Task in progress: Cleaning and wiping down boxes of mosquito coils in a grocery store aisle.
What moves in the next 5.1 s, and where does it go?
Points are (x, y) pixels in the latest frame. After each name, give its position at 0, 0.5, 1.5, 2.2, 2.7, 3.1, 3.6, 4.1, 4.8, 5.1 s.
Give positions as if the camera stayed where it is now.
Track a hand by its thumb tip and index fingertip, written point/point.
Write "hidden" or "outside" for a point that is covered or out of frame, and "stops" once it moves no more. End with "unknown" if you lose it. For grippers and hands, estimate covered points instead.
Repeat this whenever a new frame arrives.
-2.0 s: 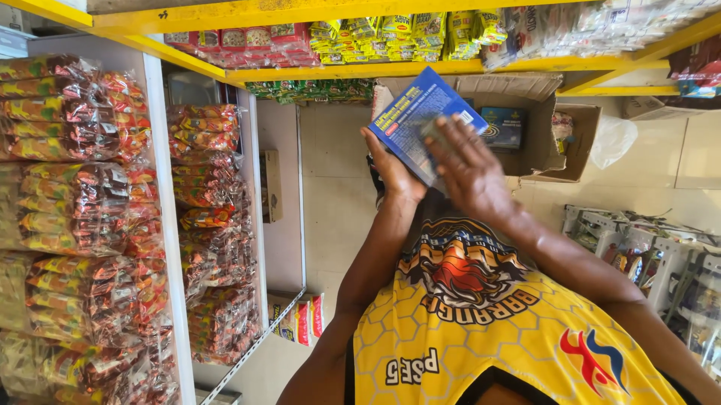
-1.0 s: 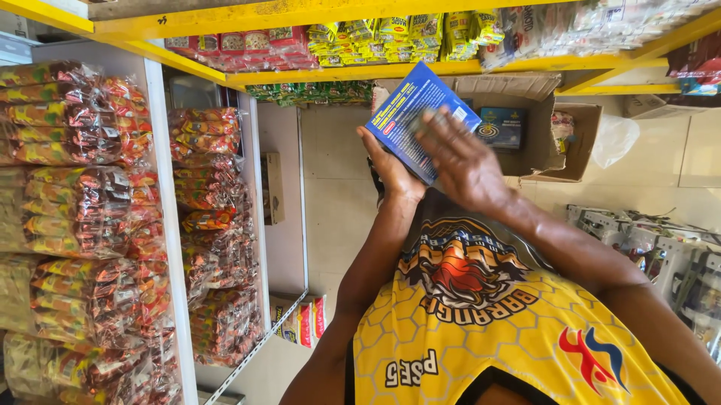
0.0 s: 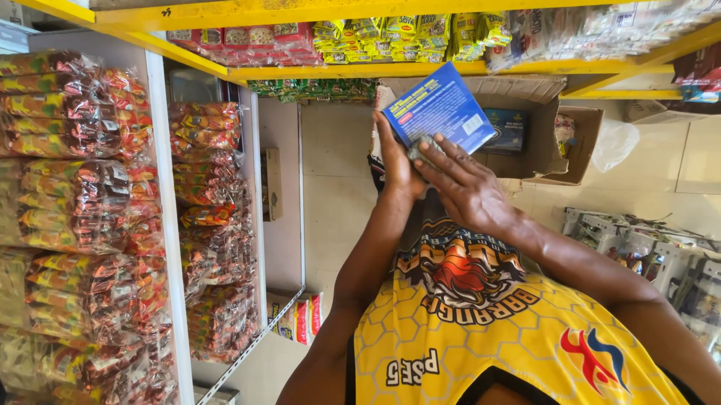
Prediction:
blue mosquito coil box: (439, 116) (454, 139) (429, 122) (433, 125) (422, 129) (423, 133) (448, 130) (457, 131) (444, 138) (441, 127)
small grey-green cloth: (427, 150) (440, 91) (461, 113) (434, 123) (454, 118) (446, 136) (428, 129) (414, 114) (438, 110) (424, 143)
left hand: (371, 112)/(414, 104) (399, 137)/(438, 118) (358, 128)/(391, 104) (365, 121)/(409, 103) (352, 132)/(394, 114) (358, 132)/(381, 111) (385, 127)/(425, 116) (387, 127)/(426, 115) (383, 132)/(426, 114) (367, 127)/(412, 110)
right hand: (437, 182)/(415, 161) (449, 123)/(432, 93) (461, 143)/(449, 119) (443, 158)/(426, 131) (464, 147)/(444, 124) (461, 164)/(435, 147) (439, 165)/(415, 141) (428, 147)/(406, 123) (447, 140)/(427, 117) (442, 171)/(414, 151)

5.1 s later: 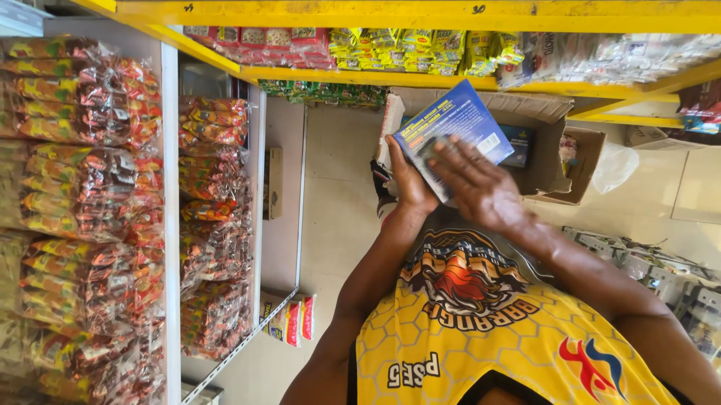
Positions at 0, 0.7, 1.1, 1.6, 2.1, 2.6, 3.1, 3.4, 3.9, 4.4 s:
blue mosquito coil box: (452, 138) (440, 149) (445, 134) (454, 137) (460, 140) (454, 146) (468, 132) (441, 132) (447, 123) (445, 149)
small grey-green cloth: (437, 152) (453, 117) (416, 153) (418, 145) (425, 132) (439, 123) (440, 106) (476, 111) (481, 128) (466, 80)
left hand: (380, 133)/(424, 121) (381, 141)/(422, 122) (376, 139)/(410, 125) (392, 139)/(424, 129) (396, 142)/(427, 130) (388, 138)/(426, 126) (404, 130)/(443, 117) (377, 126)/(411, 110) (425, 129)/(426, 115) (389, 144)/(430, 124)
right hand: (452, 181)/(427, 160) (466, 149)/(444, 126) (433, 182)/(409, 162) (430, 180)/(408, 157) (431, 168)/(417, 143) (437, 156)/(422, 130) (443, 141)/(431, 106) (471, 133)/(467, 104) (468, 139)/(476, 107) (459, 120)/(460, 80)

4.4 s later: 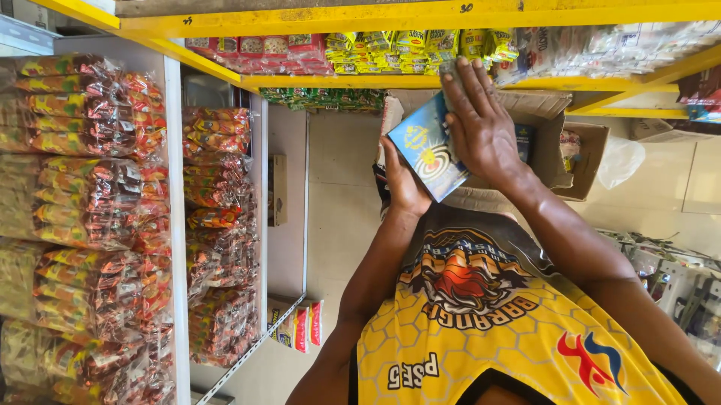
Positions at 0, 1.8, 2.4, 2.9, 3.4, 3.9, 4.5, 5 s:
blue mosquito coil box: (522, 143) (522, 143) (522, 143) (522, 143) (522, 143) (427, 72) (411, 115) hidden
small grey-green cloth: (453, 74) outside (496, 4) (501, 105) (470, 124) (469, 136) (476, 133) (467, 93)
right hand: (448, 115)/(447, 74) outside (485, 18)/outside (499, 110)/(513, 101) (482, 119)/(479, 121) (473, 125)/(473, 122) (472, 139)/(480, 127) (469, 118)/(468, 74)

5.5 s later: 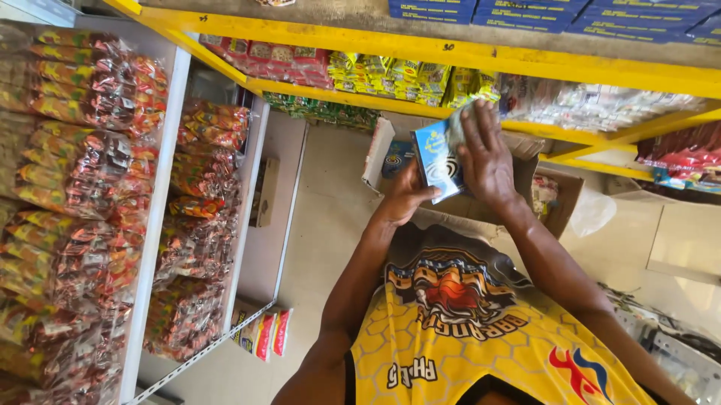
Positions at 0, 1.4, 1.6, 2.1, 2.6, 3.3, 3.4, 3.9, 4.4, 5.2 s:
blue mosquito coil box: hidden hidden (551, 147) (560, 145) (548, 132) (486, 121) (484, 119) (507, 123) (559, 142) (527, 140)
small grey-green cloth: (462, 124) (465, 114) (495, 115) (474, 111) (473, 105) (466, 138) (439, 161) (436, 156) (472, 118) (463, 132)
left hand: (441, 196)/(434, 164) (448, 199)/(438, 168) (440, 189)/(431, 158) (448, 194)/(437, 161) (439, 191)/(430, 161) (401, 150)/(413, 144) (396, 147)/(406, 142) (406, 152)/(412, 145) (428, 166)/(431, 156) (417, 162)/(421, 151)
right hand: (459, 147)/(460, 111) (471, 124)/(464, 104) (498, 126)/(508, 96) (459, 136)/(460, 102) (464, 131)/(459, 104) (465, 162)/(452, 141) (442, 185)/(427, 170) (446, 181)/(426, 158) (473, 137)/(460, 110) (460, 155)/(449, 132)

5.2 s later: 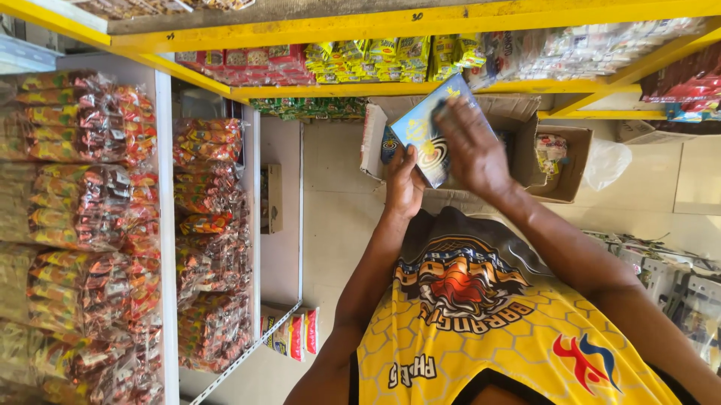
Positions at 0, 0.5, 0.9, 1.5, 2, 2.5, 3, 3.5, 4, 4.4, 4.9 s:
blue mosquito coil box: (442, 130) (441, 130) (446, 134) (428, 134) (437, 129) (447, 135) (458, 142) (455, 146) (459, 142) (460, 141) (465, 149)
small grey-green cloth: (448, 111) (445, 116) (429, 123) (463, 93) (487, 119) (436, 161) (424, 138) (495, 84) (433, 130) (425, 139) (433, 130)
left hand: (409, 148)/(413, 136) (404, 145)/(414, 139) (409, 149)/(417, 142) (394, 151)/(403, 143) (410, 149)/(379, 134) (412, 152)/(431, 143) (413, 153)/(433, 154) (410, 154)/(435, 145) (411, 148)/(433, 151) (421, 151)/(435, 150) (426, 152)/(442, 159)
right hand: (448, 136)/(433, 114) (444, 139)/(430, 117) (428, 149)/(413, 127) (459, 122)/(448, 95) (463, 137)/(475, 99) (431, 174)/(427, 150) (422, 174)/(410, 144) (503, 107)/(493, 81) (430, 162)/(421, 133) (422, 174)/(410, 146) (432, 162)/(422, 132)

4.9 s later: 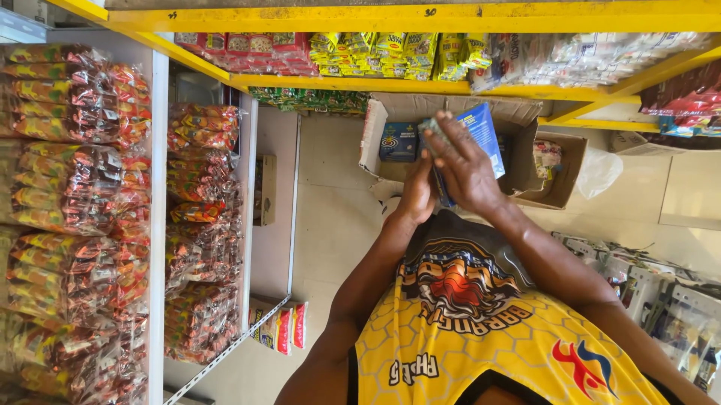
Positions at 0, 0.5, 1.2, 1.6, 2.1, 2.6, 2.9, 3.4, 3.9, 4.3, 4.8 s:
blue mosquito coil box: (464, 152) (459, 148) (446, 140) (443, 132) (441, 135) (454, 138) (451, 153) (458, 170) (445, 165) (452, 170) (415, 142)
small grey-green cloth: (435, 130) (432, 140) (444, 137) (419, 160) (421, 154) (419, 141) (467, 107) (434, 126) (485, 108) (446, 121) (458, 126)
left hand: (426, 152)/(440, 160) (421, 152)/(436, 157) (398, 148)/(421, 139) (395, 150)/(419, 142) (395, 146)/(416, 138) (408, 152)/(425, 148) (410, 145)/(436, 142) (415, 154)/(431, 158) (399, 150)/(418, 154) (412, 148)/(434, 157) (372, 142)/(392, 136)
right hand: (432, 162)/(424, 131) (427, 174)/(423, 143) (443, 162)/(437, 135) (423, 185)/(413, 162) (423, 181)/(413, 159) (418, 173)/(408, 147) (460, 128)/(458, 101) (424, 135)/(426, 125) (478, 104)/(474, 104) (437, 124)/(438, 120) (454, 131)/(457, 125)

